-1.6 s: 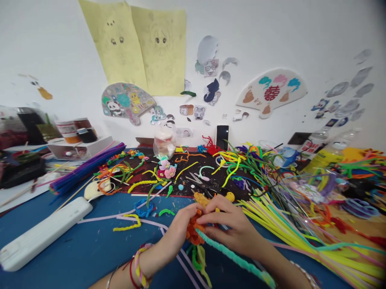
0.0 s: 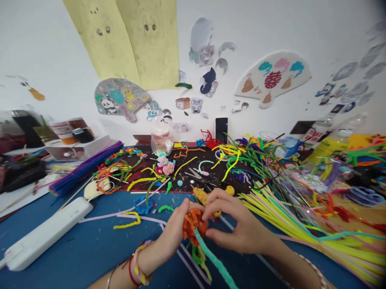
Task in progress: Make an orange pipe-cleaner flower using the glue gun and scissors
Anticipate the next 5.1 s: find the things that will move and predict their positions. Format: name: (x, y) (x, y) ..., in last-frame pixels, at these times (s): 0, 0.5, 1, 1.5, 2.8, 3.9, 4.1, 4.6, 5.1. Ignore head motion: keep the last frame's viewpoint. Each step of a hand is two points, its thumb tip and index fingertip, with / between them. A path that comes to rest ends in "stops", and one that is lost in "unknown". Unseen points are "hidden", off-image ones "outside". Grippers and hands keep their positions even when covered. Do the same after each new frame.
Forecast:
orange pipe-cleaner flower with teal stem: (195, 226) (192, 215) (193, 217) (195, 218) (193, 215) (195, 212) (194, 212) (195, 211) (162, 209)
left hand: (189, 200)/(208, 214) (185, 196)/(200, 200) (186, 196)/(200, 213) unknown
right hand: (206, 228)/(205, 223) (204, 219)/(201, 215) (200, 217)/(200, 220) (205, 207)/(201, 214) (205, 218)/(202, 218) (199, 213)/(199, 206) (199, 212)/(196, 209) (200, 211)/(194, 212) (229, 196)/(220, 184)

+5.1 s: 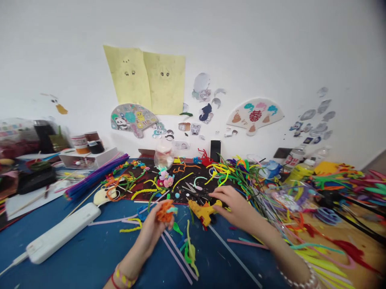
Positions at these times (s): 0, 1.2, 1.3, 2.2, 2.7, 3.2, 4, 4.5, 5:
orange pipe-cleaner flower with teal stem: (166, 213) (138, 262) (138, 260) (188, 231) (214, 206) (214, 217) (183, 200) (188, 204) (187, 201)
black-handled scissors: (198, 193) (198, 193) (198, 193) (227, 185) (221, 187) (219, 194) (208, 201) (210, 206) (208, 209)
left hand: (165, 204)/(173, 201) (136, 247)/(145, 242) (136, 245)/(146, 241) (182, 220)/(192, 213) (214, 193)/(219, 203) (217, 205)/(221, 211) (179, 191)/(187, 193) (183, 192)/(192, 195) (183, 188)/(192, 194)
right hand: (215, 206)/(209, 196) (212, 199)/(211, 197) (208, 196)/(208, 193) (233, 187)/(238, 185) (244, 207)/(231, 204) (230, 217)/(219, 216) (214, 213)/(217, 201) (222, 212)/(218, 202) (223, 214)/(221, 216)

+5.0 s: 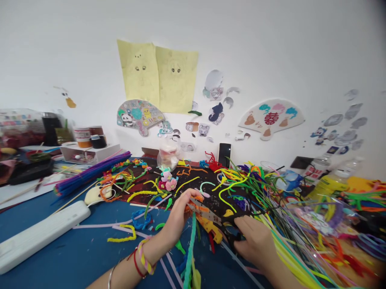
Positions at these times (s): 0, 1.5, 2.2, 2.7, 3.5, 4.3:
orange pipe-cleaner flower with teal stem: (195, 209) (205, 220) (201, 223) (201, 223) (200, 223) (197, 216)
black-handled scissors: (218, 222) (219, 219) (217, 219) (217, 221) (215, 217) (232, 202)
left hand: (191, 191)/(202, 199) (205, 206)/(220, 211) (203, 200)/(213, 211) (207, 205)/(218, 215) (205, 202)/(210, 212) (197, 192)/(207, 213)
right hand: (239, 231)/(236, 233) (241, 229)/(237, 218) (241, 225)/(241, 233) (233, 227)/(233, 220) (242, 225)/(243, 231) (226, 221)/(232, 212)

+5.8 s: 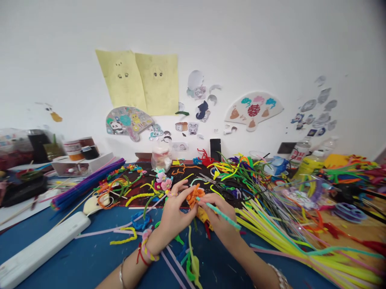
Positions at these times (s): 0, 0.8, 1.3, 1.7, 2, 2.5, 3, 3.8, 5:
orange pipe-cleaner flower with teal stem: (195, 197) (196, 199) (193, 200) (186, 200) (196, 206) (196, 207) (197, 205) (196, 203) (181, 197)
left hand: (195, 203)/(197, 188) (194, 206)/(199, 196) (189, 203)/(194, 191) (189, 202)/(180, 177) (189, 221)/(192, 188) (196, 224)/(196, 196) (199, 216)/(199, 195) (198, 215)/(196, 191) (179, 185)/(190, 191)
right hand: (203, 203)/(201, 204) (202, 208)/(200, 207) (200, 213)/(194, 210) (198, 216)/(186, 213) (197, 207)/(196, 209) (199, 207)/(196, 206) (205, 208)/(200, 200) (198, 206)/(201, 209) (224, 192)/(224, 188)

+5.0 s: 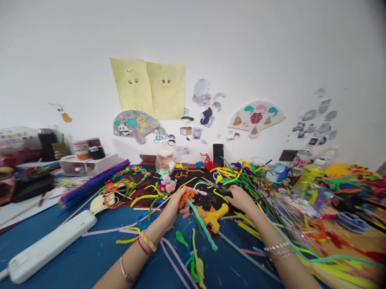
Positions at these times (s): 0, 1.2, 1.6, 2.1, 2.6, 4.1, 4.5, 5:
orange pipe-cleaner flower with teal stem: (188, 198) (176, 202) (179, 205) (180, 207) (184, 212) (185, 209) (184, 206) (186, 205)
black-handled scissors: hidden (198, 202) (198, 204) (197, 207) (197, 208) (195, 207) (205, 197) (208, 206)
left hand: (187, 187)/(197, 193) (170, 179)/(185, 196) (171, 181)/(183, 205) (173, 183)/(185, 207) (180, 186)/(188, 219) (182, 187)/(189, 219) (181, 184)/(190, 215) (183, 186)/(190, 214)
right hand: (228, 196)/(227, 193) (211, 213)/(213, 205) (210, 213)/(215, 207) (209, 216)/(217, 214) (206, 217)/(210, 206) (206, 212)/(210, 207) (217, 201)/(217, 183) (197, 229)/(197, 220)

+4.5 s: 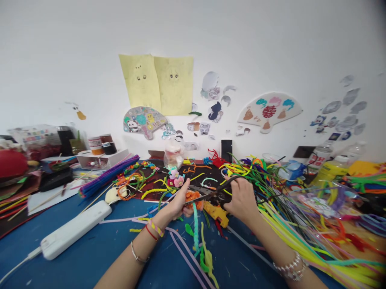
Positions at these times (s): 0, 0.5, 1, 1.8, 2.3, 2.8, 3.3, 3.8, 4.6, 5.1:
black-handled scissors: (214, 192) (217, 200) (222, 196) (229, 190) (205, 200) (206, 199) (205, 199) (205, 196) (205, 198) (205, 199)
left hand: (190, 179)/(200, 208) (192, 181)/(200, 207) (195, 183)/(208, 205) (180, 178)/(194, 199) (194, 189)/(196, 194) (190, 180)/(192, 202) (196, 187)/(195, 199) (192, 183)/(196, 204) (195, 185)/(194, 205) (198, 189)/(196, 203)
right hand: (226, 196)/(226, 178) (207, 222)/(206, 213) unknown

